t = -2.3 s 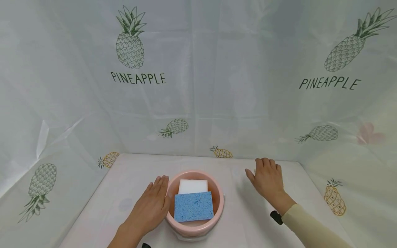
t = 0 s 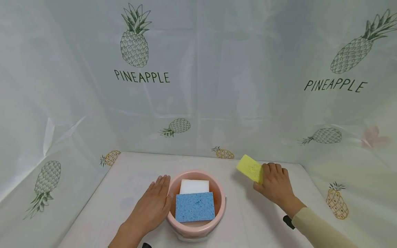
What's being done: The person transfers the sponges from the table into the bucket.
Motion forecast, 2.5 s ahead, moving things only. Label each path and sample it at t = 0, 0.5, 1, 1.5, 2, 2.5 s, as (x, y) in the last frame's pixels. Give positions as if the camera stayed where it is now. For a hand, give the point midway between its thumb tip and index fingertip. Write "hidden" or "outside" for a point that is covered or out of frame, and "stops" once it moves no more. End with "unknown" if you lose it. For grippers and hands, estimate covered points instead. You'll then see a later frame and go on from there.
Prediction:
yellow sponge: (252, 169) (236, 164) (208, 178) (195, 203) stops
right hand: (263, 178) (249, 172) (219, 183) (206, 206) (206, 209) (205, 209)

